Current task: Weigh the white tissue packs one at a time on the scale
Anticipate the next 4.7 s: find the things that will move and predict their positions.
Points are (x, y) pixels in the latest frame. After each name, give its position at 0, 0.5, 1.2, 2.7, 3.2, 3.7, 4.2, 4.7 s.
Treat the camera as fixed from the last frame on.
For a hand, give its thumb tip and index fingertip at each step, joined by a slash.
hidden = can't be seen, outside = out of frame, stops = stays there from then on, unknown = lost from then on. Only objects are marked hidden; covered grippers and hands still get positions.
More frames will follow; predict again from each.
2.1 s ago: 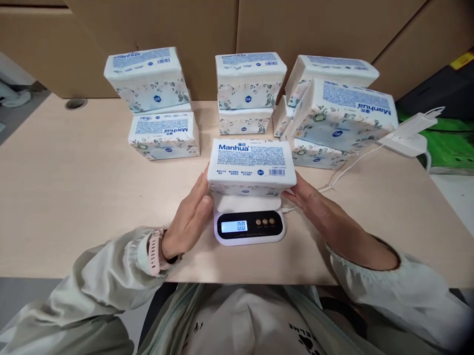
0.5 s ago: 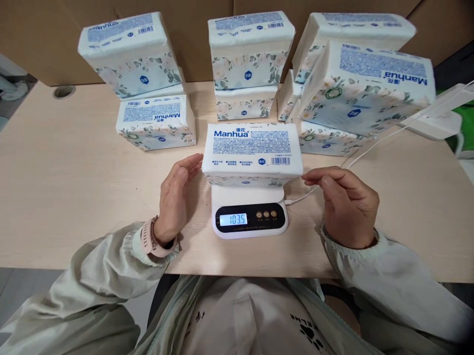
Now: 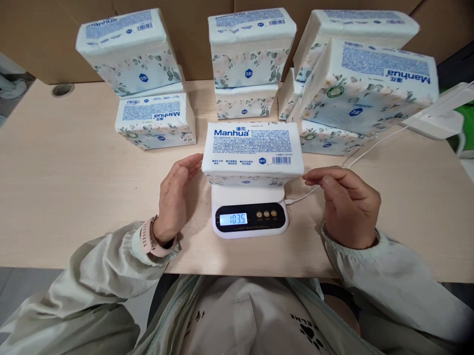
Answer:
white Manhua tissue pack: (253, 152) (253, 152) (253, 152) (242, 114) (242, 108) stops
white Manhua tissue pack: (156, 121) (156, 121) (156, 121) (156, 121) (156, 121) (147, 118) (250, 162) (253, 160)
right hand: (320, 176)/(309, 178) (320, 176)/(310, 178) (320, 176)/(310, 178) (269, 112)/(255, 99) (232, 115)/(219, 101) (151, 94)/(165, 90) (315, 207)/(303, 159) (320, 188)/(311, 173)

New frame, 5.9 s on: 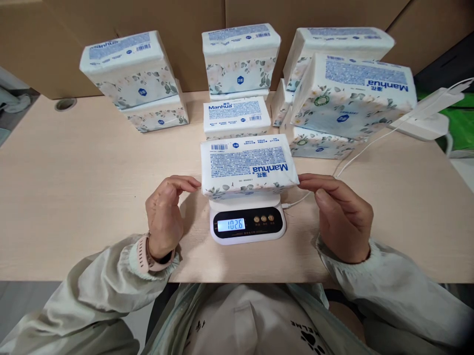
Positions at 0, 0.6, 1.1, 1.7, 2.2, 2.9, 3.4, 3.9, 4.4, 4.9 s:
white Manhua tissue pack: (248, 167) (248, 167) (235, 87) (225, 90) stops
white Manhua tissue pack: (130, 69) (130, 69) (130, 69) (130, 69) (131, 72) (106, 136) (227, 162) (248, 172) (247, 167) (247, 167)
left hand: (173, 183)/(194, 190) (180, 185)/(197, 181) (184, 153)/(181, 100) (96, 72)/(93, 67) (55, 21)/(114, 66) (12, 134)/(93, 143) (126, 275)/(178, 188) (201, 206)/(204, 151) (183, 202)/(192, 155) (181, 198)/(192, 154)
right hand: (313, 191)/(303, 185) (309, 192)/(304, 171) (269, 160)/(282, 87) (227, 110)/(210, 84) unknown

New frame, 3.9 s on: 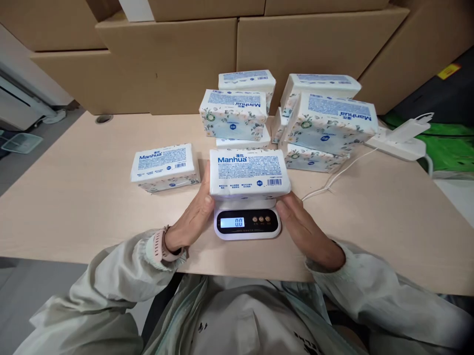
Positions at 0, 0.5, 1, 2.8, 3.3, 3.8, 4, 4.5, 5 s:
white Manhua tissue pack: (249, 175) (248, 172) (248, 172) (153, 213) (166, 187) (155, 180) (154, 172) (169, 161) (169, 161)
white Manhua tissue pack: (165, 168) (165, 168) (165, 168) (165, 168) (165, 168) (165, 168) (165, 168) (157, 129) hidden
left hand: (211, 196)/(216, 156) (197, 194)/(205, 160) (196, 191)/(206, 159) (131, 223)/(128, 212) (152, 170)/(134, 154) (122, 121)/(140, 135) (123, 116)/(154, 124) (108, 107)/(157, 121) (97, 164)/(170, 110)
right hand: (275, 203)/(260, 181) (320, 181)/(307, 166) (317, 183)/(303, 170) (177, 244)/(177, 192) (170, 168)/(191, 150) (159, 206)/(159, 171) (181, 180)/(161, 185) (166, 124)/(186, 121) unknown

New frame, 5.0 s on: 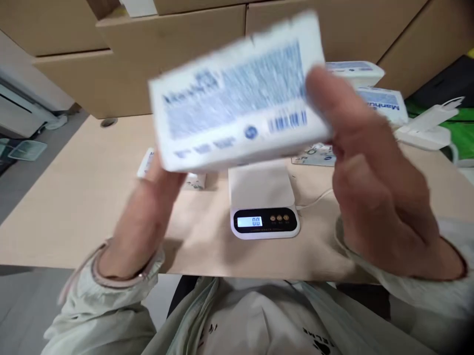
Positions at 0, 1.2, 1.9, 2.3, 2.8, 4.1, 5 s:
white Manhua tissue pack: (189, 178) (189, 178) (189, 178) (189, 178) (189, 178) (189, 178) (178, 142)
white Manhua tissue pack: (241, 97) (263, 165) (263, 165) (263, 165) (263, 165) (150, 127) (167, 106)
left hand: (130, 177)/(195, 109) (209, 176)/(232, 157) (209, 178)/(231, 159) (209, 179)/(233, 160) (209, 179)/(238, 164) (99, 159)/(135, 138) (154, 124)/(159, 122)

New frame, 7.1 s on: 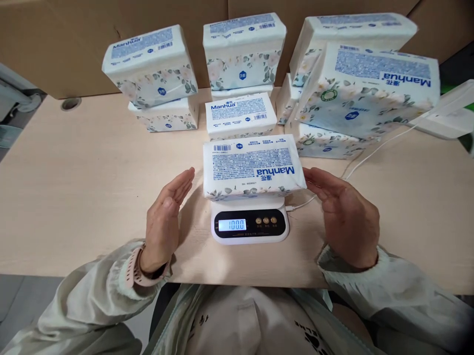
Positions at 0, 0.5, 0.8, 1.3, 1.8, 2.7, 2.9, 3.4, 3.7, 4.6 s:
white Manhua tissue pack: (241, 116) (241, 116) (241, 116) (241, 116) (241, 116) (241, 116) (241, 116) (241, 116) (234, 123) (246, 157)
white Manhua tissue pack: (253, 169) (253, 169) (253, 169) (253, 169) (253, 169) (152, 147) (135, 142) (148, 139) stops
left hand: (175, 193)/(187, 172) (172, 193)/(187, 174) (172, 193)/(187, 175) (169, 195)/(187, 177) (169, 198)/(189, 178) (125, 177)/(117, 156) (126, 158)/(113, 146) (169, 147)/(173, 120) (189, 117)/(222, 106) (167, 186)/(185, 152)
right hand: (331, 187)/(316, 173) (321, 188)/(307, 177) (320, 189)/(309, 177) (332, 187)/(310, 179) (336, 187)/(312, 180) (202, 206)/(190, 146) (166, 170)/(157, 138) (251, 133)/(252, 88) (250, 119)/(250, 69) (318, 194)/(324, 161)

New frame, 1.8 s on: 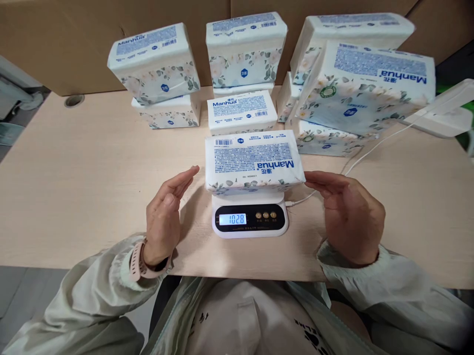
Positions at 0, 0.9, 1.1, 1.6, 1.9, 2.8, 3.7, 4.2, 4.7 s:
white Manhua tissue pack: (242, 111) (242, 111) (242, 111) (242, 111) (236, 119) (247, 152) stops
white Manhua tissue pack: (254, 163) (155, 140) (139, 137) (150, 134) stops
left hand: (171, 190)/(191, 171) (130, 168)/(122, 148) (130, 152)/(116, 140) (173, 139)/(176, 115) (192, 111)/(224, 101) (170, 178)/(187, 146) (162, 177)/(192, 152) stops
right hand: (334, 181)/(311, 174) (204, 195)/(193, 139) (169, 163)/(160, 133) (252, 127)/(253, 84) (251, 113)/(251, 65) (317, 187)/(323, 155) (321, 187)/(306, 161) stops

